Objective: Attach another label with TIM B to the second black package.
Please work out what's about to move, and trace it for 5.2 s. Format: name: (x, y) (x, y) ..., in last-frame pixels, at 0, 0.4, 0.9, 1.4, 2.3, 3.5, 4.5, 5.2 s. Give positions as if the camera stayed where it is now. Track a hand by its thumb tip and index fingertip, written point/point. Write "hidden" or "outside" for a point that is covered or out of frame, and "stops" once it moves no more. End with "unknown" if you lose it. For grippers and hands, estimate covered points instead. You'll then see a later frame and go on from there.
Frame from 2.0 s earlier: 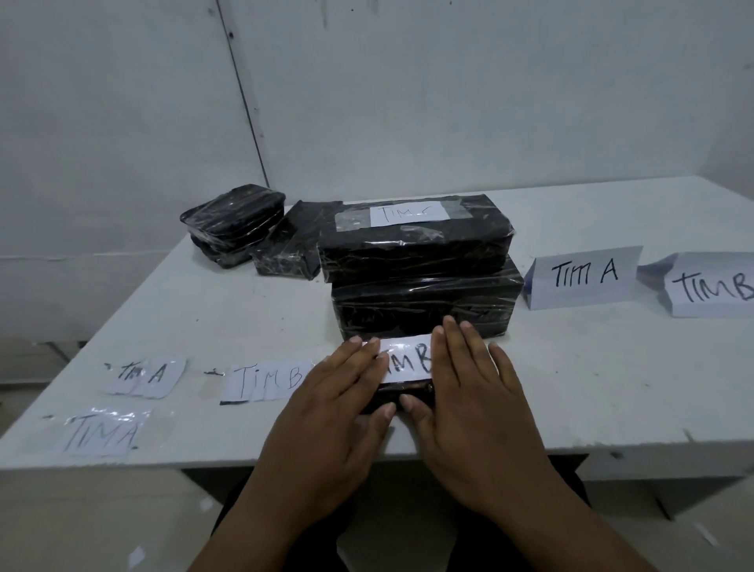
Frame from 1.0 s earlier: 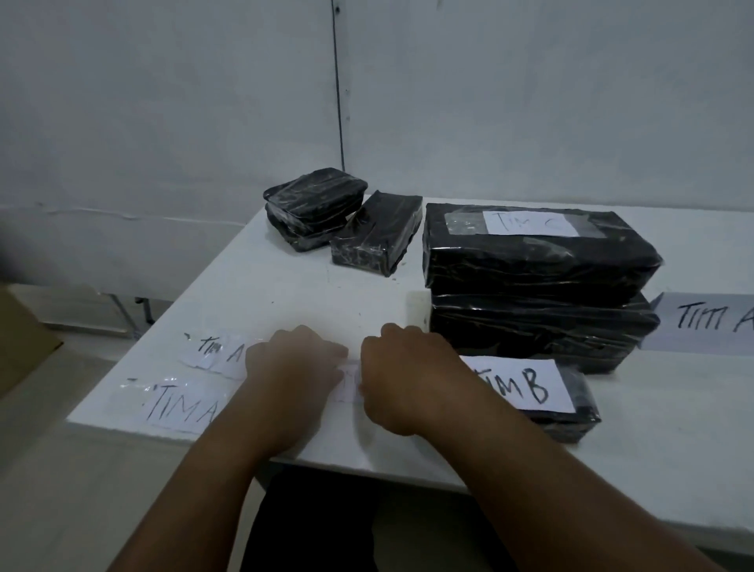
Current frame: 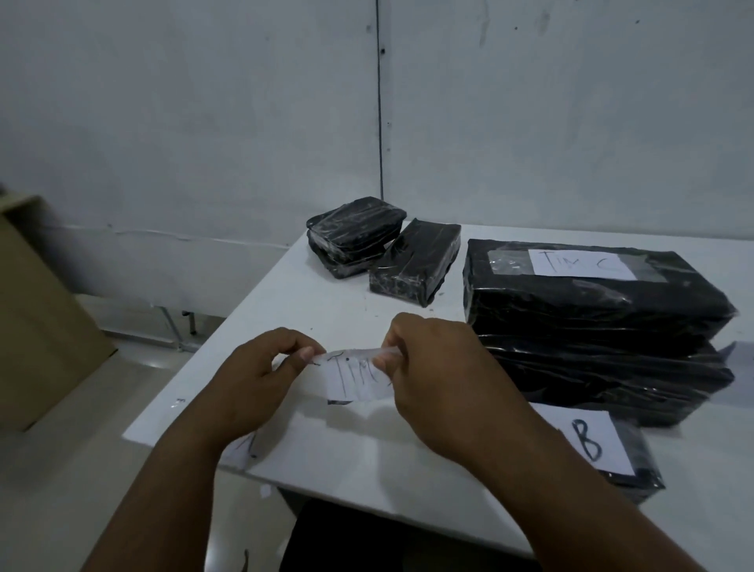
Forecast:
thin-lettered TIM B label: (357, 376) (364, 390) (356, 407) (417, 316) (438, 226) (348, 321) (358, 357) (364, 361)
medium rectangular black package: (416, 261) (416, 261) (416, 261) (416, 261) (418, 273) (362, 387) (350, 386) (350, 386)
left hand: (306, 348)/(320, 356) (303, 356)/(311, 369) (301, 356)/(304, 376) (317, 344)/(322, 346) (433, 296)/(402, 272) (301, 469)/(300, 333) (312, 350)/(297, 373) (318, 354)/(304, 373)
right hand: (379, 351)/(386, 355) (378, 364)/(387, 373) (382, 416)/(381, 426) (459, 304)/(469, 324) (478, 215)/(476, 226) (381, 288)/(383, 299) (398, 324)/(403, 326) (412, 331)/(409, 330)

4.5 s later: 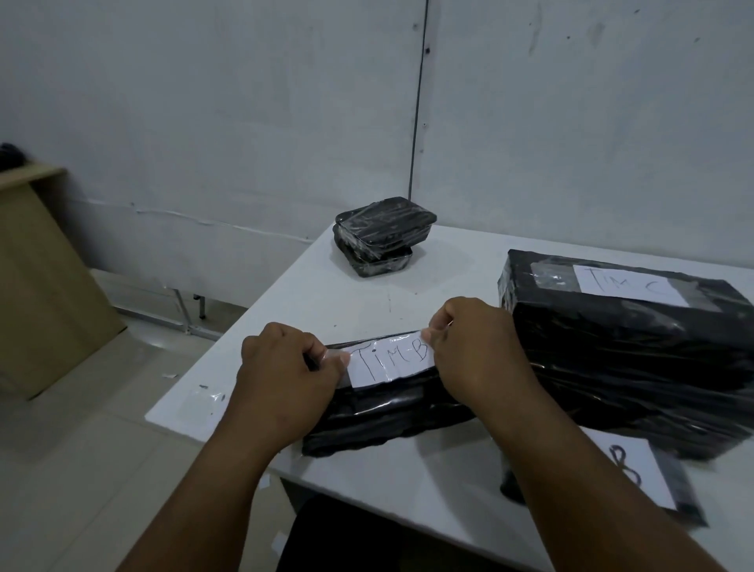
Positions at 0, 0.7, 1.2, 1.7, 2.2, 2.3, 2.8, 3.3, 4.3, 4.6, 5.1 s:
small black package with bold TIM B label: (613, 478) (613, 478) (613, 478) (613, 478) (613, 478) (613, 478) (613, 478) (613, 478) (642, 443) (626, 458) (630, 455)
thin-lettered TIM B label: (388, 359) (393, 363) (392, 361) (396, 360) (392, 361) (395, 360) (391, 361) (391, 363) (438, 478) (577, 520) hidden
medium rectangular black package: (386, 395) (386, 395) (386, 395) (386, 395) (386, 395) (386, 395) (386, 395) (387, 389) (452, 517) (591, 547) (601, 516)
left hand: (343, 348)/(328, 370) (349, 352)/(334, 370) (336, 355)/(319, 338) (372, 395)/(382, 349) (376, 397)/(374, 348) (375, 399)/(375, 345) (373, 399)/(363, 339) (381, 412)/(348, 333) outside/(401, 422) outside/(544, 440) outside/(548, 399)
right hand: (432, 329)/(437, 331) (444, 337)/(443, 336) (450, 348)/(448, 308) (383, 383)/(410, 334) (388, 388)/(402, 335) (390, 386)/(418, 332) (387, 386)/(408, 329) (382, 387)/(411, 331) (594, 501)/(592, 347) (590, 501)/(576, 402) (610, 497)/(581, 395)

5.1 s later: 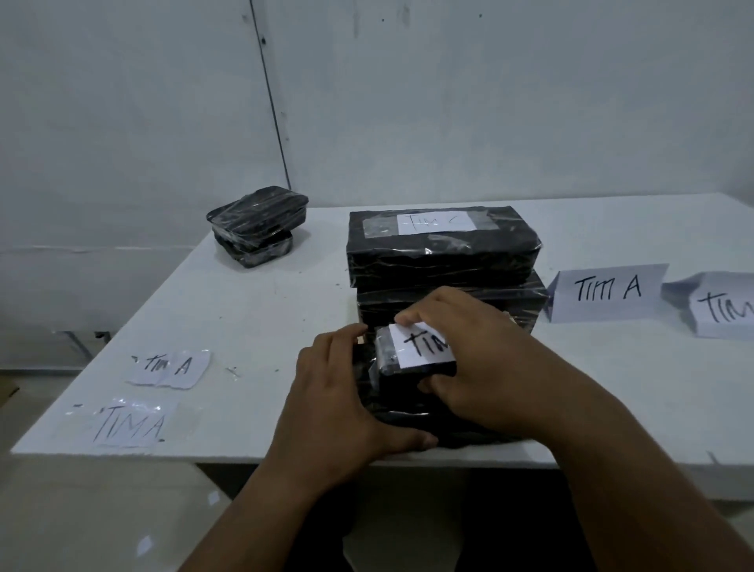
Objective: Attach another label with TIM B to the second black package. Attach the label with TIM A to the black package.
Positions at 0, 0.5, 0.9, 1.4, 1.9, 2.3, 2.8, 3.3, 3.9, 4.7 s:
thin-lettered TIM A label: (130, 425) (130, 425) (130, 425) (123, 429) (93, 369) (159, 240) (217, 189) (234, 188) (186, 286) (187, 344)
larger rounded black package: (257, 215) (257, 215) (257, 215) (257, 215) (257, 215) (257, 215) (261, 208) (256, 210) (210, 349) (198, 368)
left hand: (435, 449)/(377, 325) (344, 414)/(322, 328) (138, 387)/(120, 351) (115, 400)/(106, 399) (59, 349)/(51, 351) (84, 233)/(45, 211) (243, 226)/(223, 219) (248, 226)/(233, 213) (172, 408)/(157, 345) (111, 354)/(115, 371)
right hand: (422, 384)/(391, 313) (366, 385)/(354, 306) (158, 383)/(158, 344) (122, 419)/(150, 387) (135, 338)/(134, 349) (206, 218)/(201, 209) (272, 178)/(257, 161) (286, 182)/(272, 165) (221, 247)/(214, 227) (239, 311)/(238, 282)

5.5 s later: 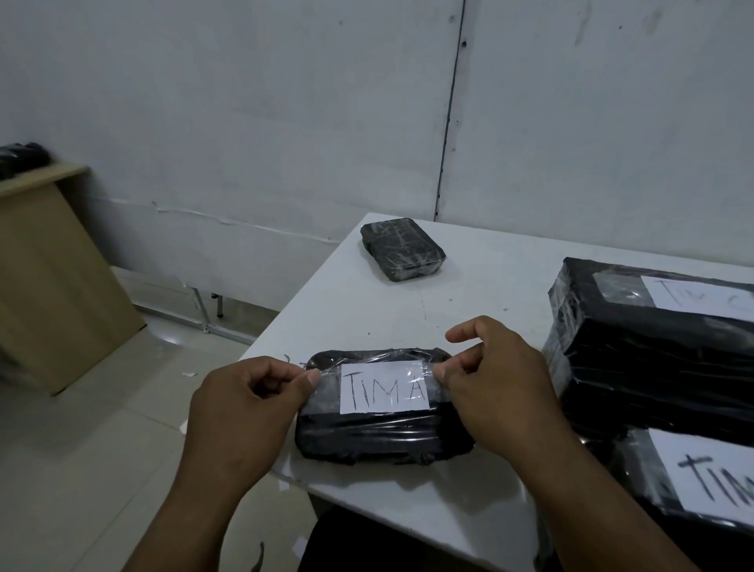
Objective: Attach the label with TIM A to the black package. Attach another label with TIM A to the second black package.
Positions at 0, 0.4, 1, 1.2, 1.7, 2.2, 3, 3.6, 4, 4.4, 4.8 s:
thin-lettered TIM A label: (384, 387) (389, 388) (386, 393) (386, 392) (387, 391) (381, 394) (390, 400) (425, 400) (438, 395) hidden hidden
larger rounded black package: (383, 409) (383, 409) (383, 409) (383, 409) (383, 409) (383, 409) (390, 413) (423, 418) (432, 411) stops
left hand: (314, 372)/(309, 381) (320, 373)/(316, 378) (322, 378)/(302, 386) (321, 378)/(303, 387) (309, 370)/(281, 366) (374, 429)/(369, 376) (370, 438)/(334, 358) (401, 428)/(355, 355) (331, 375)/(340, 339) (324, 366)/(322, 345) (327, 360)/(319, 363)
right hand: (450, 365)/(448, 340) (451, 368)/(450, 340) (447, 373)/(444, 340) (439, 369)/(440, 337) (448, 374)/(458, 340) (379, 425)/(376, 384) (388, 435)/(429, 364) (415, 433)/(470, 371) (426, 423)/(490, 376) (364, 402)/(381, 339) (367, 398)/(397, 352)

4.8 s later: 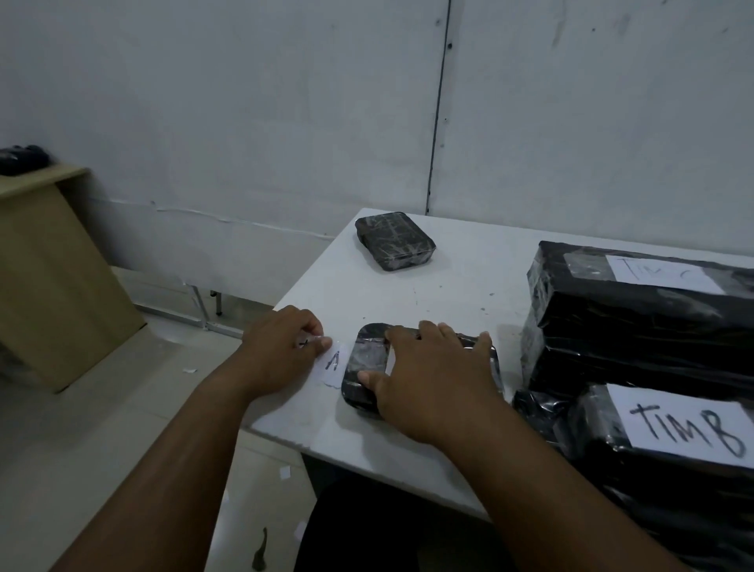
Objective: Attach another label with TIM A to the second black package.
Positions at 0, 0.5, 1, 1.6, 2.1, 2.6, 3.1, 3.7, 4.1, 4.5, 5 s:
bold-lettered TIM A label: (323, 357) (295, 338) (319, 281) (337, 272) (338, 272) (339, 287) (338, 283) (370, 247) (378, 208) (395, 200) (407, 201)
left hand: (325, 340)/(317, 342) (288, 314)/(281, 327) (309, 261)/(301, 276) (332, 263)/(321, 265) (357, 291)/(336, 290) (350, 314)/(322, 316) (344, 314)/(336, 281) (325, 256)/(312, 236) (325, 219)/(311, 205) (343, 208)/(330, 192) (350, 207)/(341, 196)
right hand: (362, 367)/(389, 328) (377, 364)/(402, 329) (354, 301)/(377, 247) (395, 286)/(399, 264) (403, 277)/(404, 248) (402, 276)/(391, 243) (383, 263)/(385, 236) (393, 240)/(413, 257) (402, 211)/(413, 229) (426, 211)/(434, 227) (432, 202)/(437, 214)

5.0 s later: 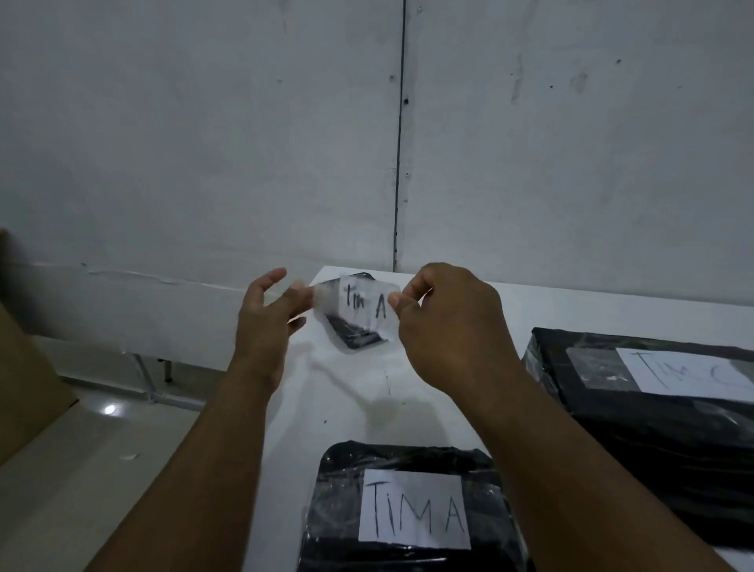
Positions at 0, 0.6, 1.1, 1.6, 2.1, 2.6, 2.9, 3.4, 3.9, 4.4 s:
bold-lettered TIM A label: (365, 304) (387, 275) (349, 254) (348, 434) (368, 497) (368, 492) (373, 500) (379, 505) (380, 501) (387, 526)
smaller rounded black package: (353, 314) (356, 315) (344, 372) (395, 534) (394, 542) stops
left hand: (301, 286)/(290, 271) (329, 315)/(330, 319) (279, 342)/(295, 349) (327, 445)/(336, 476) (254, 450)/(259, 490) (263, 467)/(269, 468) (265, 456)/(267, 490) (273, 466)/(277, 492) (273, 474)/(256, 463) (294, 528)/(309, 464)
right hand: (399, 289)/(406, 306) (420, 274)/(428, 290) (399, 243)/(405, 273) (408, 395)/(438, 433) (424, 461)/(459, 494) (472, 435)/(469, 410) (468, 436)/(471, 410) (476, 454)/(465, 411) (471, 447)/(470, 420) (497, 462)/(473, 431)

